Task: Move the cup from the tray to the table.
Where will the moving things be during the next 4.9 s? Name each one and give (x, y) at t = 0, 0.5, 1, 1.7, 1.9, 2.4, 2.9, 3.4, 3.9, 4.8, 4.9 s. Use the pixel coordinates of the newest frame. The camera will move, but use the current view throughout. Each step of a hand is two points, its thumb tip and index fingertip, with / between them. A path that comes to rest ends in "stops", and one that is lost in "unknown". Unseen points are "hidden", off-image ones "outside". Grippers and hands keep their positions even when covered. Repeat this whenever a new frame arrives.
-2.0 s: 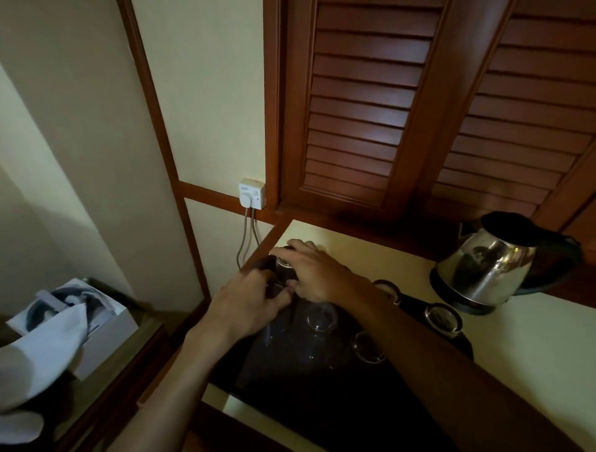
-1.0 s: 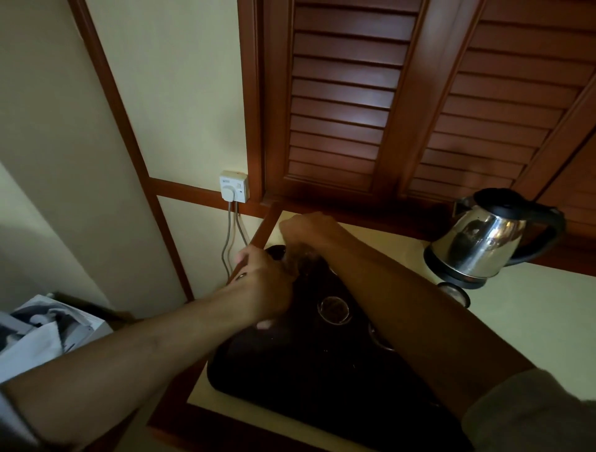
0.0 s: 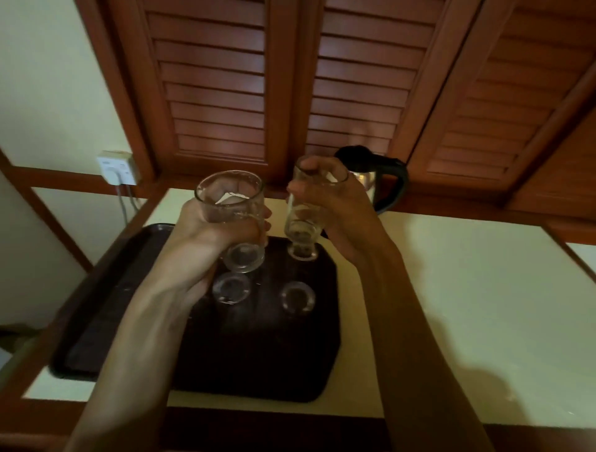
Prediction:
clear drinking glass: (235, 221) (400, 283) (400, 310) (403, 313) (403, 313) (417, 312) stops
clear drinking glass: (312, 200) (430, 232) (413, 259) (409, 264) stops
clear drinking glass: (158, 286) (158, 286) (158, 286) (158, 286) (158, 286) (158, 286) (165, 286) (172, 286) (137, 272) (176, 230) (198, 228)
clear drinking glass: hidden (205, 247) (205, 247) (205, 247) (205, 247) (205, 247) (205, 247) (197, 246) (198, 249) (247, 217) (268, 215)
left hand: (261, 234)/(267, 194) (426, 306)/(417, 270) (425, 331)/(411, 303) (429, 329)/(412, 303) (432, 328)/(411, 303) (466, 328)/(413, 271) (281, 240)/(259, 218) (192, 279)/(176, 263) (139, 288)/(129, 280) (193, 217)/(184, 196) (222, 219)/(211, 197)
right hand: (289, 194)/(301, 170) (415, 236)/(422, 211) (402, 268)/(403, 242) (397, 275)/(398, 247) (397, 275)/(397, 248) (431, 254)/(430, 211) (311, 243)/(306, 202) (200, 260)/(181, 239) (185, 248)/(184, 236) (229, 225)/(229, 203) (251, 226)/(253, 196)

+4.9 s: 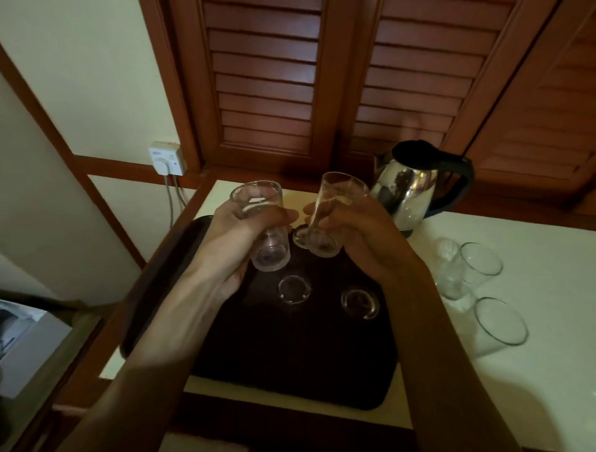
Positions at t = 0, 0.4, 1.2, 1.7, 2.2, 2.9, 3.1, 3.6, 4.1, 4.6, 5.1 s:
clear drinking glass: (264, 226) (432, 246) (577, 336) (563, 334) stops
clear drinking glass: (333, 214) (476, 221) (547, 275) (534, 280) stops
clear drinking glass: (294, 301) (294, 301) (294, 301) (294, 301) (294, 301) (290, 292) (266, 290) (239, 283) (218, 245) (356, 227) outside
clear drinking glass: (304, 240) (304, 240) (304, 240) (304, 240) (304, 240) (307, 245) (293, 249) (283, 255) (318, 226) (408, 214) outside
left hand: (294, 219)/(283, 195) (471, 252)/(452, 218) outside/(591, 332) (591, 352)/(575, 329) outside (311, 266)/(289, 261) (282, 263)/(271, 269) (246, 309)/(243, 274) (244, 249)/(238, 233) (384, 242)/(383, 199) outside
right hand: (321, 226)/(319, 194) (467, 243)/(476, 203) (544, 296)/(543, 267) (529, 299)/(526, 272) outside (314, 258)/(292, 223) (302, 268)/(281, 238) (282, 279)/(281, 254) (300, 222)/(304, 202) (400, 217)/(400, 190) outside

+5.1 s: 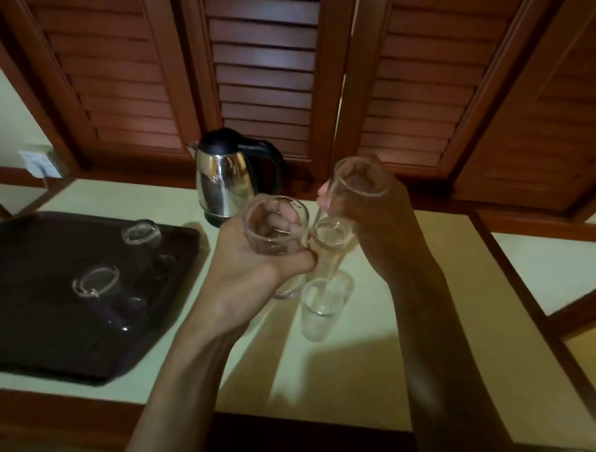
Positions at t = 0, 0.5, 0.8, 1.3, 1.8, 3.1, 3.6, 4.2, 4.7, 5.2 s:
clear drinking glass: (279, 244) (392, 315) (378, 319) (375, 315) (357, 316) stops
clear drinking glass: (347, 202) (390, 253) (382, 263) (388, 262) hidden hidden (383, 267) stops
clear drinking glass: (110, 297) (110, 297) (110, 297) (110, 297) (110, 297) (32, 281) (17, 238) (64, 231) (256, 245) (512, 309)
clear drinking glass: (149, 247) (149, 247) (149, 247) (149, 247) (149, 247) (105, 260) (112, 228) (125, 218) (325, 224) (528, 249)
left hand: (316, 263)/(303, 232) (435, 341)/(425, 311) (426, 331)/(411, 315) (435, 334)/(405, 295) (409, 293)/(374, 234) (31, 283)/(38, 273) (34, 246)/(40, 229) (95, 205)/(81, 188) (295, 246)/(286, 213) (551, 322)/(530, 285)
right hand: (321, 209)/(334, 185) (376, 266)/(385, 245) (371, 279)/(379, 256) (378, 274)/(385, 239) (355, 224)/(359, 187) (94, 274)/(99, 252) (75, 223)/(113, 222) (96, 194)/(134, 179) (307, 195)/(321, 184) (496, 244)/(497, 229)

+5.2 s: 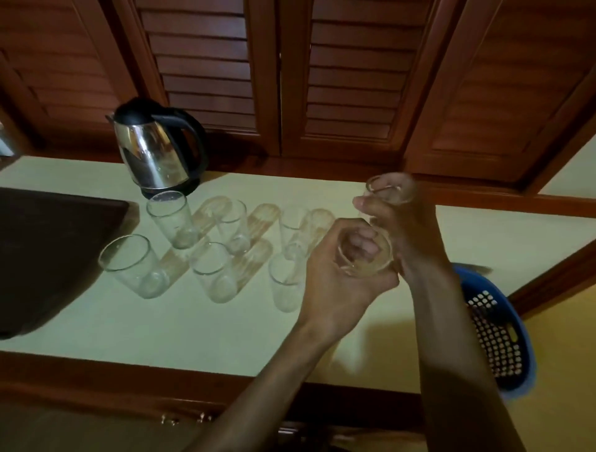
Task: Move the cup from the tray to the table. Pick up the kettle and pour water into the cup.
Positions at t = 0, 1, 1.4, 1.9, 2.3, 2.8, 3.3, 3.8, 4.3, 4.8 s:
clear drinking glass: (360, 261) (361, 280) (362, 277) (362, 277) (362, 277) (362, 277) (362, 277) (362, 277) hidden hidden
clear drinking glass: (385, 205) (356, 231) (356, 229) (356, 229) (356, 229) hidden hidden hidden hidden hidden
left hand: (393, 272)/(376, 238) (382, 287)/(372, 271) (396, 292)/(357, 244) (396, 261)/(348, 188) (273, 254)/(232, 172) (30, 221)/(43, 144) outside/(18, 121) outside/(6, 91) (82, 86)/(119, 110) (114, 110)/(137, 126)
right hand: (356, 200)/(369, 187) (332, 236)/(345, 219) (347, 225)/(385, 180) (354, 190)/(387, 143) (232, 184)/(260, 142) (99, 163)/(115, 138) (50, 131)/(69, 109) (71, 116)/(92, 100) (171, 88)/(190, 111) (201, 119)/(189, 129)

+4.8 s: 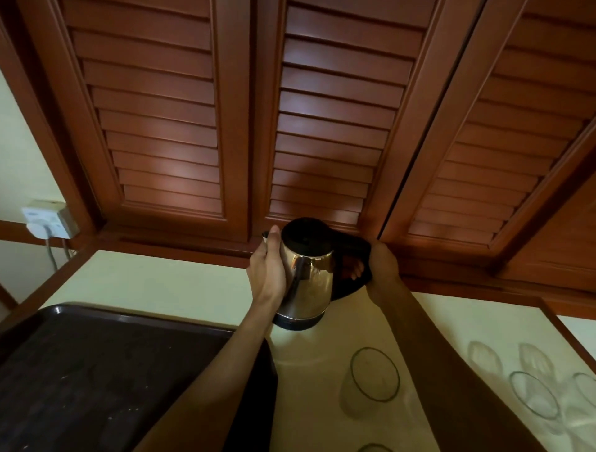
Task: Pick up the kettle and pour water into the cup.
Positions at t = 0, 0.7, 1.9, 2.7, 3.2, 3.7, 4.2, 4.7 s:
steel electric kettle with black handle: (304, 273) (320, 233) (479, 371) (496, 378) (523, 366) (521, 360) (525, 352) outside
left hand: (274, 230)/(292, 246) (289, 165)/(312, 184) (383, 376)/(462, 350) (439, 415)/(474, 364) (473, 409)/(497, 356) (467, 392)/(497, 346) (467, 388)/(494, 343) (542, 422)/(550, 367)
right hand: (360, 239)/(355, 254) (408, 197)/(398, 209) outside outside outside outside outside outside

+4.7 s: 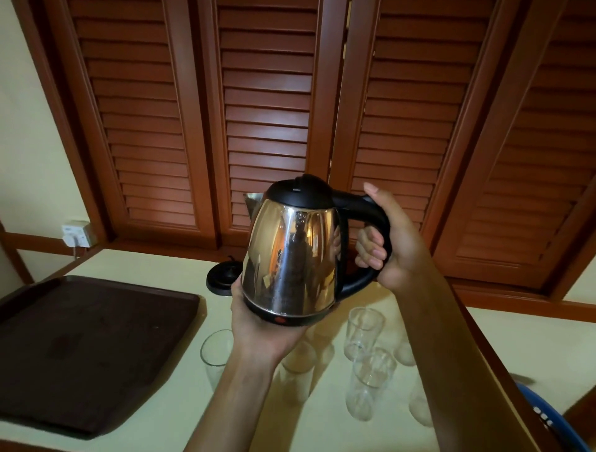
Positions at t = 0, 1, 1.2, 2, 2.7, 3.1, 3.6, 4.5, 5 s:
clear drinking glass: (218, 356) (222, 359) (224, 359) (251, 314) (252, 324) (250, 334) (248, 345) (247, 348) (251, 320)
steel electric kettle with black handle: (292, 251) (330, 314) (330, 323) (338, 303) (347, 313) (355, 308) (366, 309) (364, 314) (345, 316)
left hand: (255, 263)/(301, 259) (259, 353)/(215, 328) (257, 353)/(228, 340) (279, 314)/(256, 289) (274, 333)/(259, 307) (273, 346)/(260, 320) (271, 354)/(257, 331) (267, 362)/(254, 339) (276, 321)/(263, 295)
right hand: (366, 187)/(377, 237) (409, 258)/(401, 291) (409, 265)/(405, 299) (413, 214)/(403, 235) (353, 211)/(353, 226) (353, 203)/(358, 224) (361, 202)/(369, 222) (360, 208)/(367, 227) (384, 216)/(378, 236)

